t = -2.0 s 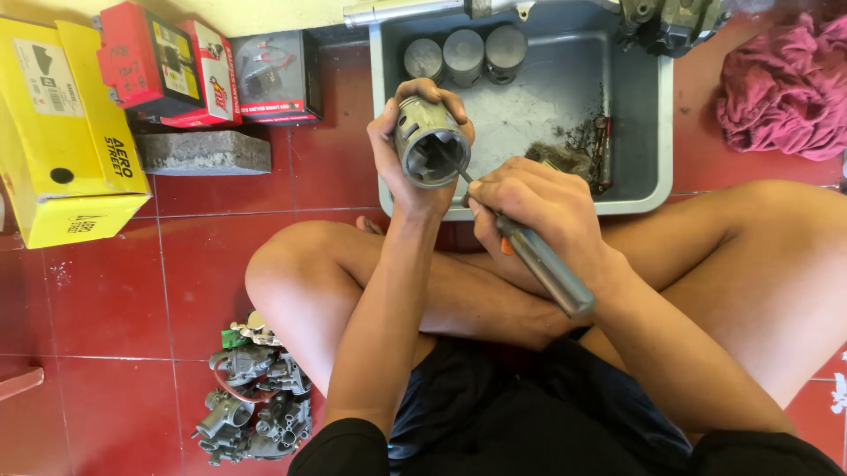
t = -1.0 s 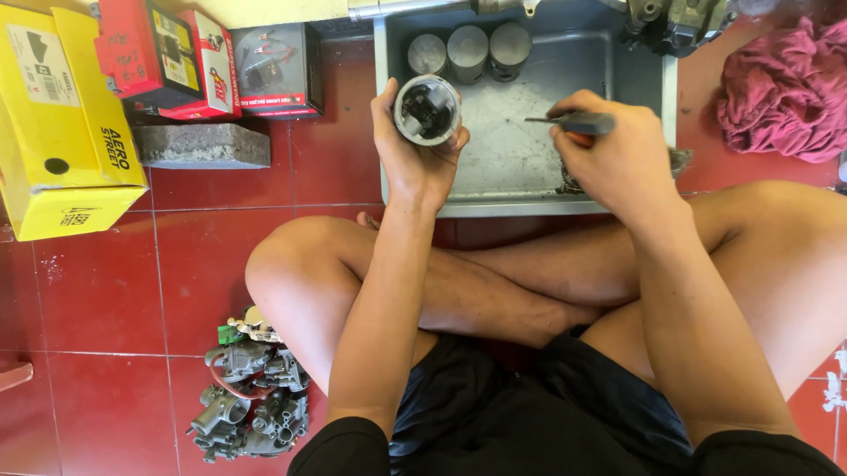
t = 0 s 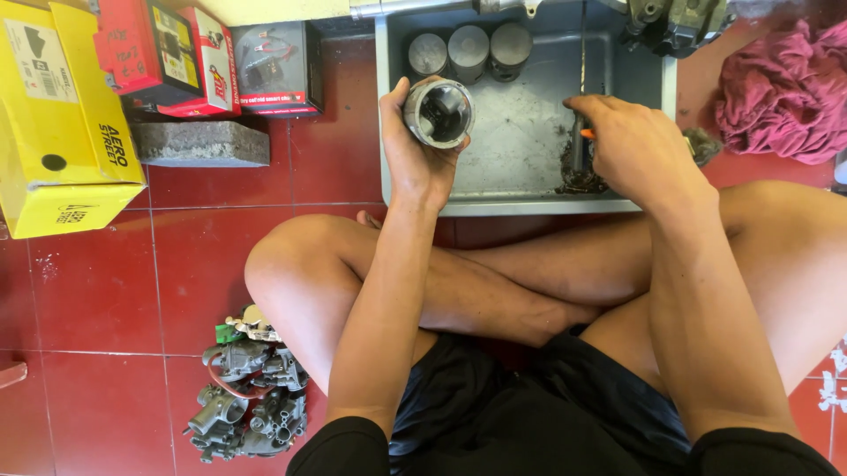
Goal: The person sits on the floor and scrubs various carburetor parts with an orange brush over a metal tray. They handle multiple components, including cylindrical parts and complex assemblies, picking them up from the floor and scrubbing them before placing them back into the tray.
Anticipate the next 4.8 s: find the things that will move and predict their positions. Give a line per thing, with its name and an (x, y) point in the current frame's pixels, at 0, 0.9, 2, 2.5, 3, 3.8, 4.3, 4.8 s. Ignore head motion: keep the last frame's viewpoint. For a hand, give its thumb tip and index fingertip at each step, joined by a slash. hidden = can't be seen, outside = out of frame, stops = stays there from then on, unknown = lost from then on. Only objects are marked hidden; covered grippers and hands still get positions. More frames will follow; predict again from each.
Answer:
metal piston: (438, 114) (437, 124) (458, 134) (483, 112) (497, 122) (474, 135) (393, 103) (415, 115)
gray-handled screwdriver: (581, 112) (609, 120) stops
orange-handled brush: (642, 140) (623, 121) (501, 139) (716, 70) (573, 119) (533, 146) (625, 113) (504, 137)
left hand: (403, 82)/(436, 83) (401, 86)/(444, 90) (431, 100)/(456, 98) (525, 122)/(457, 49) (530, 139)/(490, 60) (451, 99)/(480, 102) (355, 85)/(395, 75) (375, 91)/(413, 84)
right hand: (619, 141)/(575, 100) (621, 49)/(618, 91) (517, 124)/(502, 140) (778, 114)/(771, 105) (576, 115)/(574, 114) (532, 142)/(537, 136) (657, 87)/(648, 100) (509, 133)/(502, 137)

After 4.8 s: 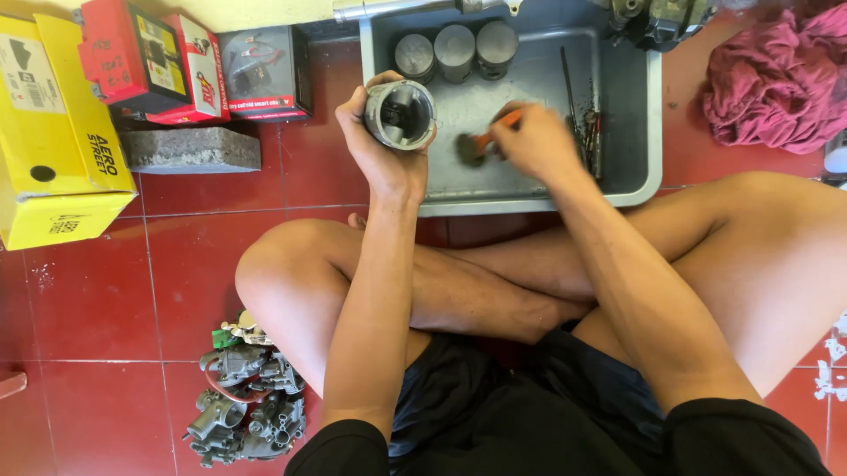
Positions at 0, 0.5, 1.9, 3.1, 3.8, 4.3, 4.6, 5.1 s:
metal piston: (400, 115) (406, 116) (417, 101) (484, 139) (491, 130) (487, 130) (529, 95) (542, 45)
orange-handled brush: (492, 134) (473, 157) (593, 154) (530, 155) (558, 101) (502, 135) (553, 105) (561, 57)
left hand: (359, 92)/(397, 84) (364, 93)/(404, 83) (375, 86)/(411, 73) (467, 101)/(487, 113) (504, 158)/(490, 106) (487, 152)/(468, 97) (500, 127)/(479, 88) (422, 71)/(396, 84)
right hand: (497, 130)/(490, 134) (476, 154)/(468, 158) (589, 149)/(598, 150) (511, 157)/(504, 147) (550, 106)/(531, 81) (498, 157)/(485, 111) (524, 125)/(548, 78) (530, 74)/(552, 37)

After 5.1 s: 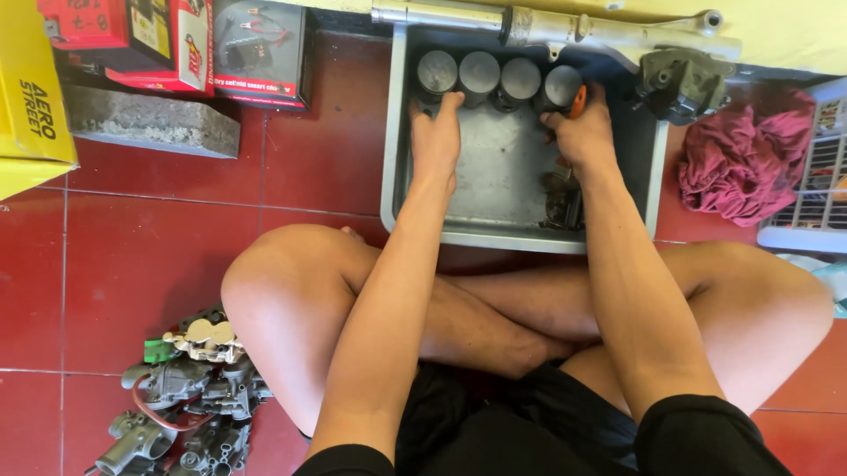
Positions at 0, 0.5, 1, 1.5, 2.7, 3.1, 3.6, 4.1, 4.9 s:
orange-handled brush: (578, 106) (580, 101) (516, 123) (511, 141) (191, 392) (191, 370) (184, 376) (145, 406) outside
gray carburetor body: outside outside outside outside outside outside outside outside (492, 110)
left hand: (458, 92)/(414, 96) (464, 92)/(438, 93) (483, 109)/(467, 88) (494, 116)/(496, 79) outside outside outside outside (433, 138)/(457, 89)
right hand: (547, 115)/(572, 85) (554, 108)/(596, 86) (503, 131)/(505, 109) (459, 132)/(475, 137) (193, 414)/(183, 402) (190, 388)/(185, 380) (181, 397)/(185, 391) (121, 426)/(134, 433) outside

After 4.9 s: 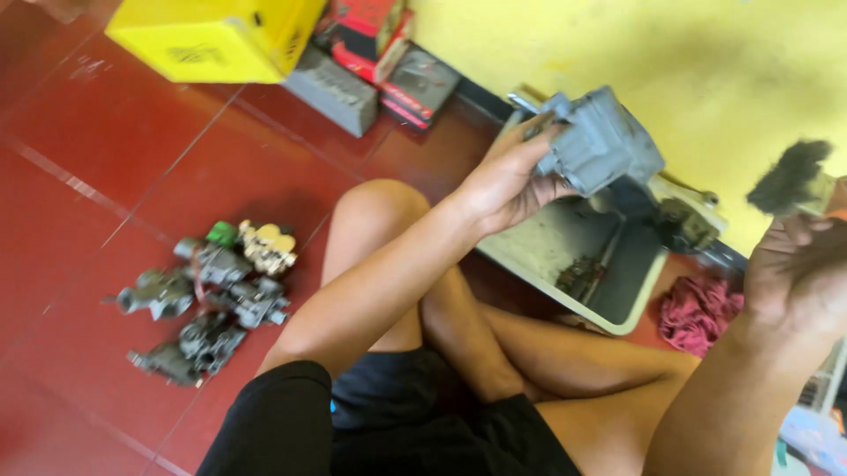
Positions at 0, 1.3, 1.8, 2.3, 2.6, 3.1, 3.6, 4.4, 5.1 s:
orange-handled brush: (827, 193) (679, 229) (627, 216) (589, 231) (661, 215) (629, 215) (640, 219) (614, 216) (612, 209)
gray carburetor body: (598, 140) (560, 194) (556, 201) (572, 203) (560, 193) (557, 188) (567, 189) (565, 195) (558, 196)
left hand: (572, 131)/(587, 120) (571, 170)/(564, 169) (540, 165)/(570, 178) (568, 175)/(578, 184) (548, 159)/(574, 171) (536, 152)/(574, 166) (554, 158)/(576, 165) (552, 164)/(572, 171) (542, 165)/(567, 176)
right hand: outside (662, 217)/(670, 218) (604, 210)/(611, 203) (585, 215)/(578, 212) (649, 212)/(647, 207) (615, 202)/(623, 199) (621, 211)/(625, 210) (591, 207)/(599, 206) (589, 200)/(596, 200)

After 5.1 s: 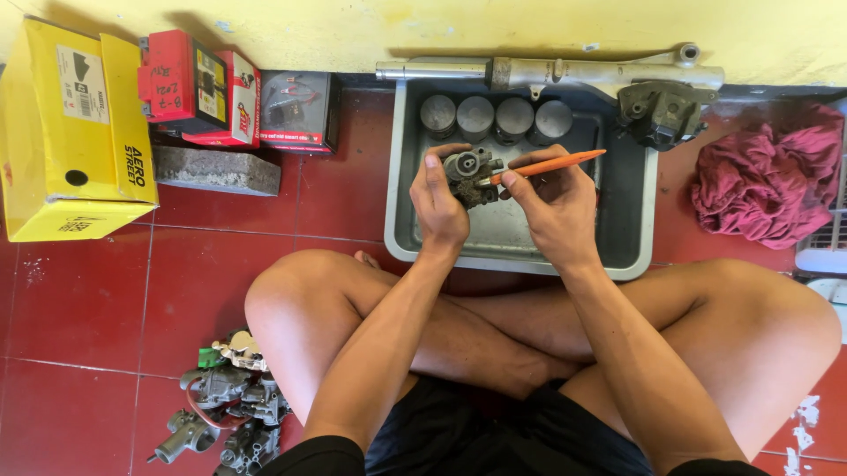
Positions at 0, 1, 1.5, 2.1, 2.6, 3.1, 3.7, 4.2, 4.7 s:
orange-handled brush: (536, 168) (580, 182) (637, 138) (630, 149) (559, 186) (571, 173) (547, 189) (532, 176) (608, 144)
gray carburetor body: (472, 177) (473, 166) (460, 160) (481, 179) (481, 172) (462, 162) (460, 166) (473, 160) (448, 171)
left hand: (427, 161)/(470, 150) (435, 149)/(466, 140) (427, 140)/(460, 132) (446, 145)/(489, 146) (454, 147)/(461, 143) (429, 135)/(462, 139) (428, 138)/(444, 135) (457, 145)/(453, 135) (404, 132)/(447, 131)
right hand: (503, 172)/(512, 166) (548, 179)/(552, 175) (621, 132)/(637, 121) (606, 140)/(607, 137) (519, 180)/(527, 172) (539, 167)/(541, 159) (508, 193)/(512, 182) (507, 179)/(504, 175) (586, 133)/(585, 130)

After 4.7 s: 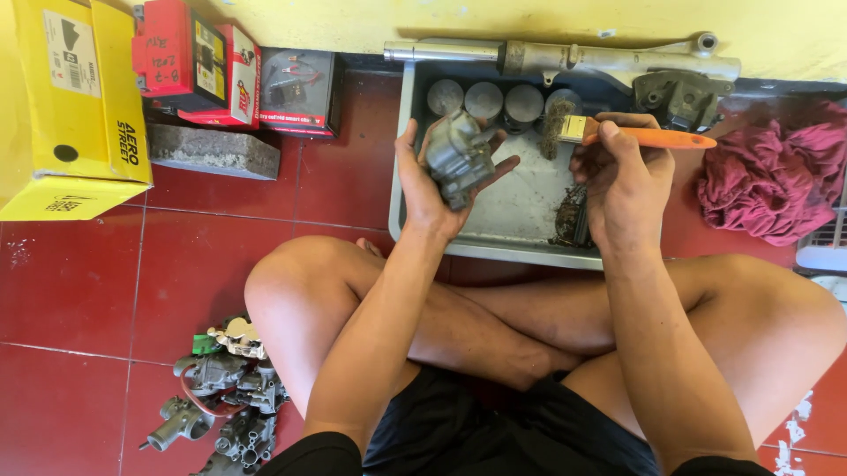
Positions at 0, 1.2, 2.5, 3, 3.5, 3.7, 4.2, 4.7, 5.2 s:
orange-handled brush: (626, 135) (530, 199) (550, 160) (521, 202) (606, 168) (567, 189) (536, 206) (525, 228) (576, 216)
gray carburetor body: (459, 159) (487, 176) (481, 174) (476, 179) (467, 167) (469, 157) (485, 168) (495, 173) (491, 172)
left hand: (415, 116)/(459, 116) (460, 143)/(453, 141) (442, 130)/(481, 143) (442, 137)/(479, 150) (420, 129)/(472, 137) (422, 128)/(466, 129) (470, 141)/(477, 144) (498, 154)/(482, 151) (481, 140)/(483, 149)
right hand: (605, 123)/(603, 120) (502, 198)/(501, 183) (510, 160)/(515, 139) (473, 208)/(474, 186) (556, 163)/(556, 152) (508, 188)/(525, 163) (506, 192)/(507, 171) (509, 202)/(515, 195) (548, 215)/(540, 217)

